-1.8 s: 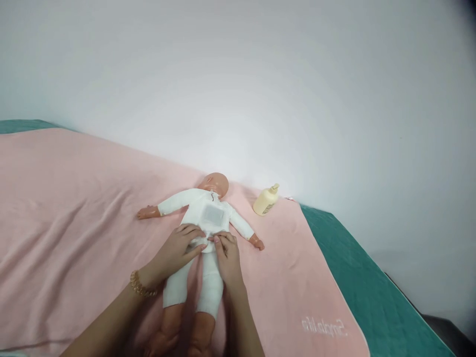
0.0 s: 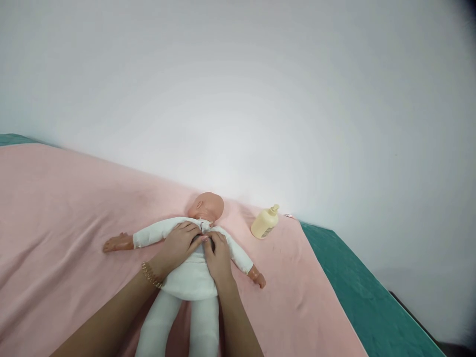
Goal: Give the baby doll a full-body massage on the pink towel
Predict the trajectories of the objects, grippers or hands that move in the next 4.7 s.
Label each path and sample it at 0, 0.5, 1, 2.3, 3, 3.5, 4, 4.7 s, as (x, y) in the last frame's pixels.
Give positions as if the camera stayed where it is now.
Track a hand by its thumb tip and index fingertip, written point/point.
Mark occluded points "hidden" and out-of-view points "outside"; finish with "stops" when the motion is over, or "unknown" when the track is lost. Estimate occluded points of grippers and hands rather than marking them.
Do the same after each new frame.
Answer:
left hand: (205, 236)/(204, 237) (199, 231)/(202, 229) (201, 233)/(203, 227) (194, 274)/(193, 277) (197, 258)/(195, 270) (192, 239)/(200, 243) (202, 240)/(205, 242) (200, 240)/(203, 230)
right hand: (207, 237)/(201, 238) (203, 239)/(203, 228) (202, 238)/(203, 226) (207, 267)/(196, 275) (209, 258)/(200, 266) (218, 242)/(207, 242) (212, 236)/(205, 243) (209, 238)/(205, 232)

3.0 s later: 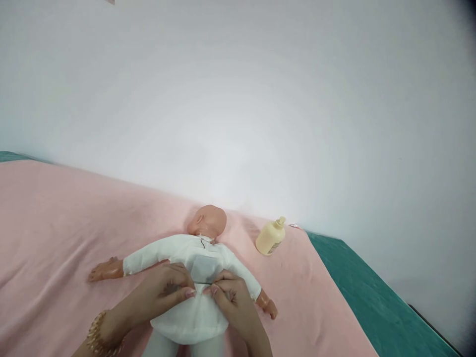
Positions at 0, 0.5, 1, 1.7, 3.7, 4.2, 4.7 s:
left hand: (197, 289)/(194, 304) (191, 264)/(200, 268) (202, 265)/(205, 265) (200, 263)/(203, 251) unknown
right hand: (210, 287)/(200, 298) (220, 266)/(208, 266) (213, 258)/(206, 266) (210, 261)/(205, 253) (198, 319)/(198, 342) (205, 302)/(197, 323) (208, 290)/(198, 304)

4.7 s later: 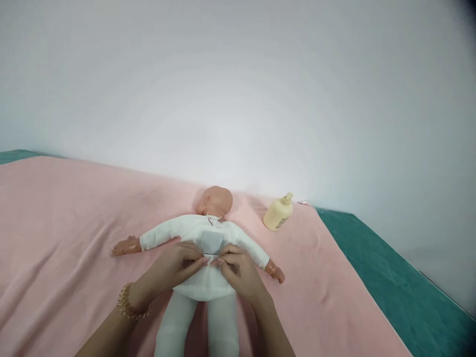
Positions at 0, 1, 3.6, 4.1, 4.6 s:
left hand: (208, 258)/(199, 276) (208, 226)/(208, 238) (204, 281)/(202, 285) (202, 270)/(202, 275) (205, 255)/(198, 268)
right hand: (220, 261)/(211, 272) (220, 228)/(213, 239) (210, 271)/(201, 286) (210, 265)/(207, 273) (212, 258)/(210, 268)

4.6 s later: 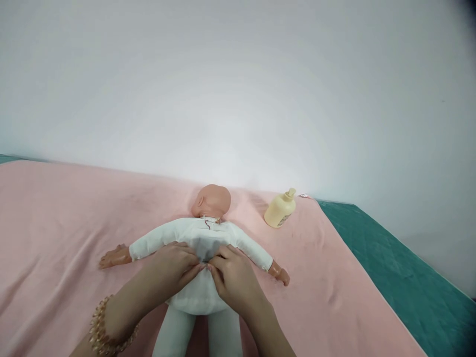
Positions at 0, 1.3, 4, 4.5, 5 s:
left hand: (203, 263)/(196, 277) (204, 242)/(209, 241) (203, 307)/(204, 309) unknown
right hand: (211, 265)/(209, 276) (212, 240)/(207, 239) (211, 286)/(215, 303) (214, 276)/(205, 291) (216, 260)/(207, 271)

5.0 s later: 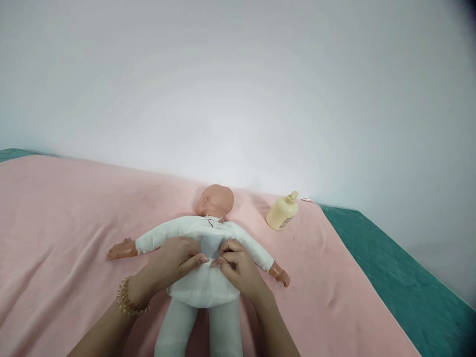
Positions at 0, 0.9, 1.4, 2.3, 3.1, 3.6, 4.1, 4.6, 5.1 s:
right hand: (219, 258)/(209, 268) (216, 248)/(213, 232) (211, 250)/(213, 230) (209, 249)/(211, 228) (216, 249)/(214, 231) (222, 292)/(217, 311) (221, 270)/(215, 287) (220, 265)/(210, 279) (224, 256)/(214, 266)

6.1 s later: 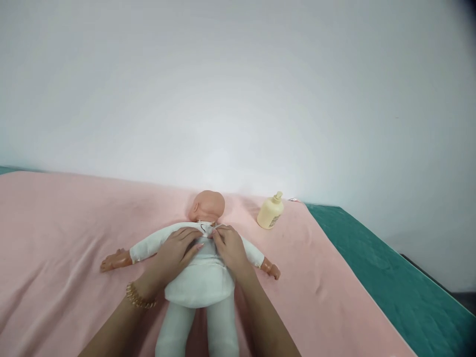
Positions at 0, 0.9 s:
right hand: (213, 230)/(208, 242) (211, 235)/(205, 233)

